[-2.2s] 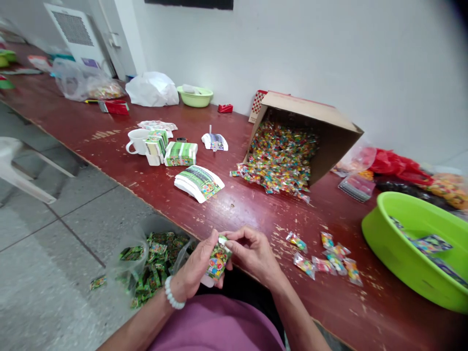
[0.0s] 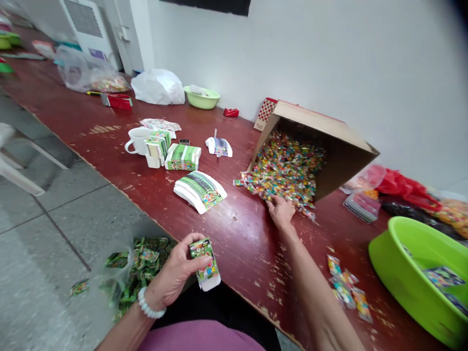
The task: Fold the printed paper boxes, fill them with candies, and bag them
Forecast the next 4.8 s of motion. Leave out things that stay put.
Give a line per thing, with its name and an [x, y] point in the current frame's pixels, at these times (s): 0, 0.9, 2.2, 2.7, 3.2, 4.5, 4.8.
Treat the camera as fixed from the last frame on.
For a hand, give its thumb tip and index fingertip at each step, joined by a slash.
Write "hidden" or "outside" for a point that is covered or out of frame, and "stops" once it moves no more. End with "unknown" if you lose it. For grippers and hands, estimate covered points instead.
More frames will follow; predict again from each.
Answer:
green printed paper box: [205, 262] [214, 261] [208, 287] [212, 287] [213, 287] [209, 292] [204, 281]
clear packet of colorful candies: [271, 200] [242, 258] hidden hidden hidden hidden hidden
left hand: [214, 256]/[209, 242] [215, 260]/[214, 239] [218, 258]/[222, 256] [218, 256]/[227, 246] [215, 253]/[227, 245] [220, 261]/[231, 256] [214, 251]/[219, 251]
right hand: [268, 201]/[269, 196] [248, 256]/[248, 256] [222, 277]/[225, 262] [227, 275]/[234, 251] [227, 273]/[227, 269] [220, 286]/[214, 278] [198, 308]/[213, 255]

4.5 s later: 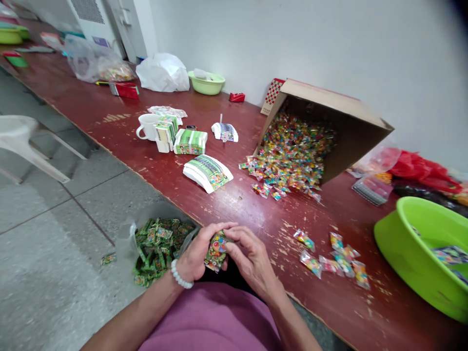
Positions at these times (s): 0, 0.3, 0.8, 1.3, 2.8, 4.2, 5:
green printed paper box: [216, 251] [212, 244] [210, 243] hidden hidden hidden hidden
green printed paper box: [210, 172] [210, 172] [210, 172] [210, 172] [225, 238] [226, 246] [226, 247]
left hand: [226, 227]/[236, 226] [221, 220]/[226, 221] [214, 227]/[217, 224] [182, 200]/[183, 187] [235, 253]/[244, 251] [231, 232]/[226, 215] [227, 218]/[243, 244]
right hand: [226, 246]/[221, 239] [208, 265]/[220, 222] [210, 258]/[218, 220] [222, 183]/[233, 174] [237, 222]/[232, 210] [237, 226]/[240, 226] [234, 226]/[234, 230]

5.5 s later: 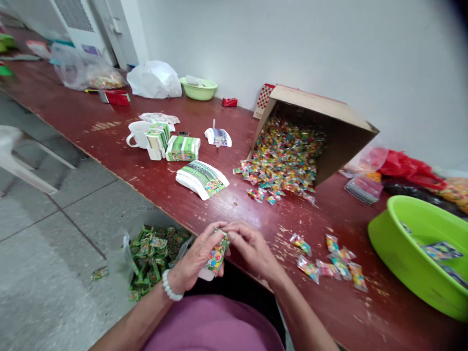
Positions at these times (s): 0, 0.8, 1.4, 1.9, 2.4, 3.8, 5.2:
green printed paper box: [216, 253] [212, 240] [211, 237] [221, 253] [224, 256] [213, 262] [183, 252]
clear packet of colorful candies: [255, 195] [249, 211] [236, 237] [236, 242] hidden hidden hidden
left hand: [222, 232]/[227, 224] [211, 231]/[207, 222] [208, 234]/[197, 226] [222, 257]/[220, 237] [230, 268]/[236, 251] [219, 232]/[227, 229] [184, 229]/[195, 227]
right hand: [229, 232]/[221, 232] [253, 200]/[251, 203] [242, 232]/[240, 223] [240, 236]/[238, 228] [232, 246]/[226, 249] [226, 250]/[221, 252] [195, 250]/[202, 217]

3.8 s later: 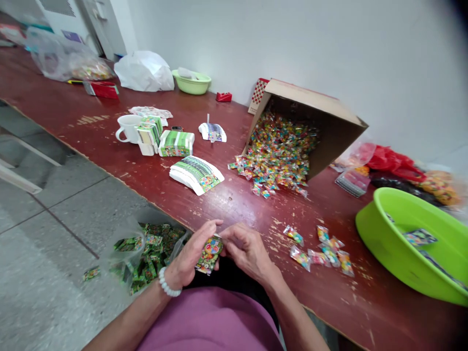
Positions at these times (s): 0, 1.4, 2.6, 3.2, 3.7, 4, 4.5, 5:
green printed paper box: [209, 254] [179, 247] hidden hidden hidden hidden hidden hidden
green printed paper box: [198, 174] [198, 174] [189, 242] [194, 249] [195, 246] [196, 247] [199, 261] [206, 239]
left hand: [214, 226]/[223, 222] [179, 223]/[190, 221] [184, 238]/[214, 237] [187, 258]/[219, 249] [198, 248]/[218, 254] [201, 246]/[213, 263] [211, 269]/[214, 272] [217, 242]/[216, 238]
right hand: [222, 243]/[217, 244] [190, 244]/[197, 211] [199, 213]/[202, 211] [201, 227]/[201, 211] [205, 239]/[201, 229] [209, 239]/[207, 233] [210, 256]/[211, 249] [216, 225]/[221, 239]

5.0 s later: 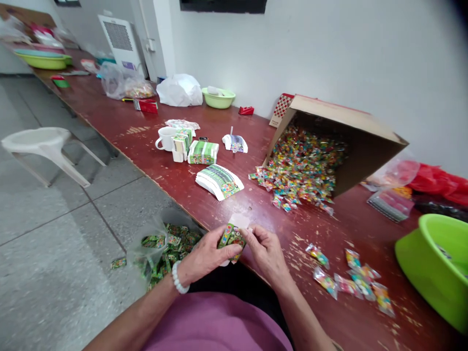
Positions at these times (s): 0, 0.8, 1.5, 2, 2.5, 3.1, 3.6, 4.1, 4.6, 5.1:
green printed paper box: [230, 243] [233, 247] [233, 253] [232, 254] [231, 256] [228, 255] [224, 244] [229, 240] [233, 240] [230, 251]
clear packet of colorful candies: hidden [289, 206] [289, 206] [289, 206] [289, 206] [289, 206] [287, 203] [284, 219] [277, 228] [276, 228]
left hand: [241, 248]/[239, 244] [239, 239]/[231, 227] [239, 242]/[233, 233] [232, 229]/[239, 228] [234, 228]/[248, 243] [234, 228]/[240, 230] [232, 233]/[234, 232] [232, 236]/[226, 218] [233, 242]/[234, 231] [232, 256]/[237, 240]
right hand: [241, 231]/[244, 246] [246, 234]/[240, 228] [243, 235]/[243, 239] [245, 237]/[244, 239] [240, 237]/[237, 241] [235, 247]/[231, 238] [288, 207]/[287, 208] [291, 219]/[289, 222] [285, 229]/[286, 228] [284, 229]/[284, 227]

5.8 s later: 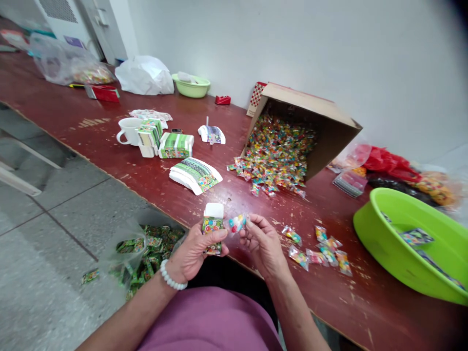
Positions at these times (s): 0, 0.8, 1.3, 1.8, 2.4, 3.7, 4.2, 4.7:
green printed paper box: [213, 233] [208, 232] [215, 243] [215, 244] [214, 246] [209, 254] [202, 253] [186, 242]
left hand: [230, 232]/[228, 225] [225, 228]/[223, 224] [231, 251]/[230, 235] [230, 250]/[231, 235] [231, 254]/[231, 239] [210, 221]/[226, 223] [211, 225]/[221, 226] [186, 218]/[198, 220]
right hand: [248, 221]/[250, 219] [245, 224]/[247, 221] [244, 221]/[246, 219] [242, 223]/[244, 221] [231, 238]/[224, 237] [215, 237]/[217, 239] [202, 265]/[206, 236] [192, 260]/[203, 216]

